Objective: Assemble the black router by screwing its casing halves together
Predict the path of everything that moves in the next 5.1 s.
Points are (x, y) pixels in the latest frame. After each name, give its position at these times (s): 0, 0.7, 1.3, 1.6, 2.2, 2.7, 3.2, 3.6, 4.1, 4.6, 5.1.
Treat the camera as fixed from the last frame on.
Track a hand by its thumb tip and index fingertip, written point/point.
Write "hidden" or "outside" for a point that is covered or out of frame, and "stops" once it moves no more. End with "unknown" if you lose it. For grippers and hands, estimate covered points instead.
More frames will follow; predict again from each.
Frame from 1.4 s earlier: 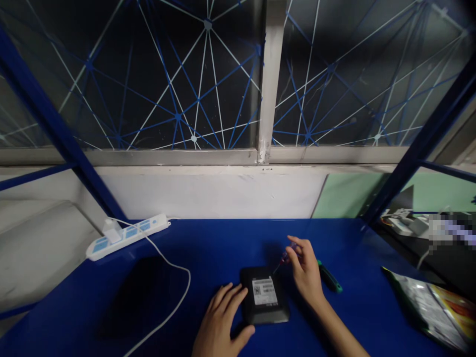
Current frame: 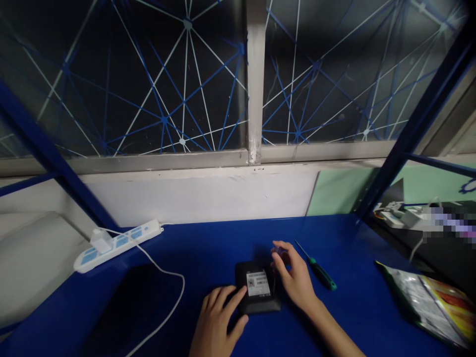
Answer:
small screwdriver with clear blue and red handle: (274, 264) (277, 272) (277, 272) (277, 274) (278, 272) (278, 273) (276, 273) (278, 273) (277, 274) (270, 267) (257, 278)
right hand: (275, 255)/(273, 245) (284, 249)/(276, 243) (284, 251)/(275, 245) (278, 254)/(276, 251) (284, 252)/(275, 249) (284, 251)/(275, 247) (278, 256)/(274, 252) (286, 252)/(278, 249) (283, 254)/(277, 248) (277, 256)/(280, 239) (262, 272)/(263, 259)

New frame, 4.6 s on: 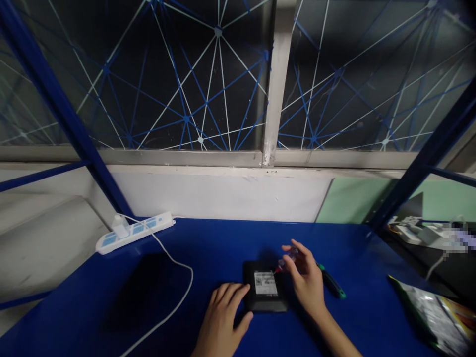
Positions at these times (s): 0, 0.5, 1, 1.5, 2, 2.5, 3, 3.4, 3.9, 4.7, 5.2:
small screwdriver with clear blue and red handle: (280, 268) (266, 277) stops
right hand: (287, 258)/(291, 242) (272, 271)/(273, 259) (276, 268)/(271, 251) (276, 267)/(272, 255) (274, 269)/(271, 262) (275, 269)/(270, 254) (276, 268)/(271, 256) (274, 270)/(271, 260) (274, 269)/(272, 266) (275, 267)/(272, 264) (274, 267)/(271, 250)

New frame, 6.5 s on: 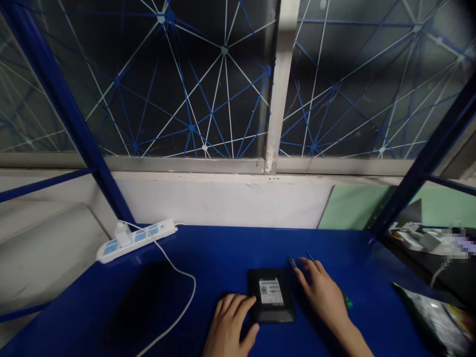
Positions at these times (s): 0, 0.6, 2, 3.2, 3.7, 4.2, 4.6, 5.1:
green and black screwdriver: (345, 297) (331, 282) (318, 282) (337, 318) (341, 329) (336, 330) (330, 319) (333, 315)
left hand: (248, 324)/(256, 301) (249, 324)/(257, 300) (251, 325)/(257, 301) (254, 324)/(259, 300) (258, 323)/(252, 302) (258, 327)/(254, 289) (262, 338)/(259, 269) (262, 336)/(259, 271)
right hand: (299, 269)/(301, 260) (337, 294)/(341, 292) (335, 284)/(337, 268) (359, 337)/(366, 323) outside/(358, 336) outside/(346, 337) (349, 333)/(331, 319) (352, 330)/(340, 321)

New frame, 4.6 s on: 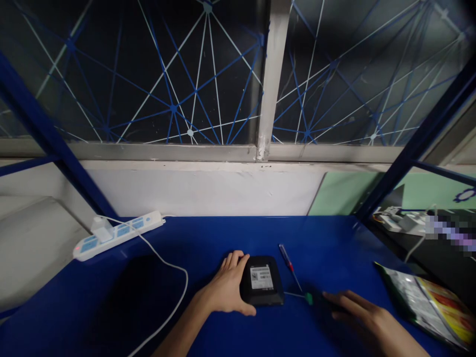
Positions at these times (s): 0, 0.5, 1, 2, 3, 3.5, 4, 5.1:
black router casing half with white label and inner metal plate: (262, 281) (263, 280) (262, 280) (255, 296) (256, 303) (255, 304) (259, 304) (262, 300)
green and black screwdriver: (321, 302) (323, 298) (332, 270) (325, 267) stops
left hand: (254, 321)/(252, 257) (255, 320)/(252, 259) (255, 321)/(248, 253) (246, 336)/(246, 268) (243, 348)/(247, 274) (244, 347)/(245, 274) (241, 355)/(242, 273) (248, 355)/(242, 266)
right hand: (336, 312)/(320, 299) (339, 309)/(329, 301) (335, 278)/(340, 275) (280, 339)/(261, 270) (279, 349)/(259, 273) (282, 352)/(259, 272) (279, 350)/(262, 273) (284, 342)/(270, 273)

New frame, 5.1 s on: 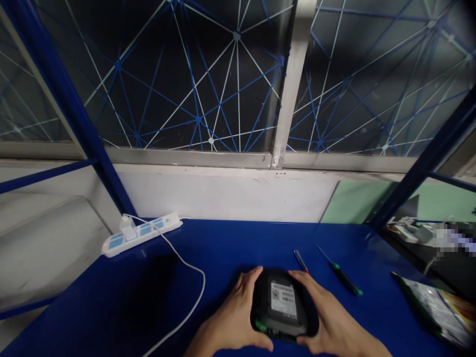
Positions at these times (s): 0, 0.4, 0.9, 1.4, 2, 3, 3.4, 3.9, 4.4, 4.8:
black router casing half with white label and inner metal plate: (282, 302) (303, 289) (294, 292) (297, 298) (287, 280) (280, 257) (277, 255) (277, 254) (290, 314) (291, 307)
black router casing half with green circuit board: (269, 330) (267, 302) (230, 284) stops
small screwdriver with clear blue and red handle: (303, 266) (303, 266) (303, 266) (303, 266) (303, 266) (303, 266) (303, 266) (303, 266) (303, 266) (300, 256)
left hand: (272, 355)/(261, 268) (263, 342)/(259, 267) (214, 317)/(226, 258) (304, 339)/(298, 272) (288, 311)/(300, 257) (279, 273)/(277, 241) (272, 266)/(271, 248) (269, 264)/(267, 246) outside/(279, 280) (285, 350)/(280, 281)
right hand: (307, 345)/(289, 276) (324, 323)/(311, 267) (314, 326)/(299, 270) (313, 337)/(295, 268) (302, 320)/(305, 248) (283, 285)/(287, 234) (280, 279)/(284, 233) (281, 277)/(286, 230) outside/(288, 278) (297, 259)/(297, 247)

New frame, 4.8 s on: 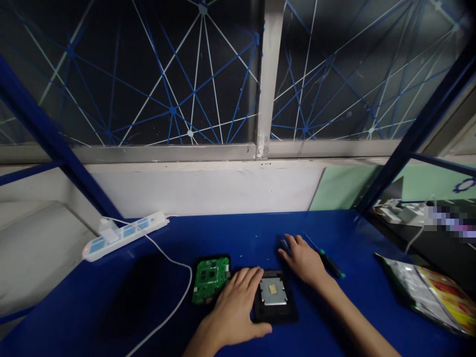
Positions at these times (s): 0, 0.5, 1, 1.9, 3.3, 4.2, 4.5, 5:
small screwdriver with clear blue and red handle: (286, 246) (290, 247) (284, 259) (280, 262) stops
left hand: (268, 337)/(265, 272) (263, 329)/(264, 273) stops
right hand: (283, 249)/(284, 237) (289, 245)/(287, 230) (287, 249)/(286, 234) (282, 257)/(283, 254) (283, 261)/(281, 257) (285, 259)/(280, 250) (289, 259)/(283, 254) (291, 258)/(281, 250)

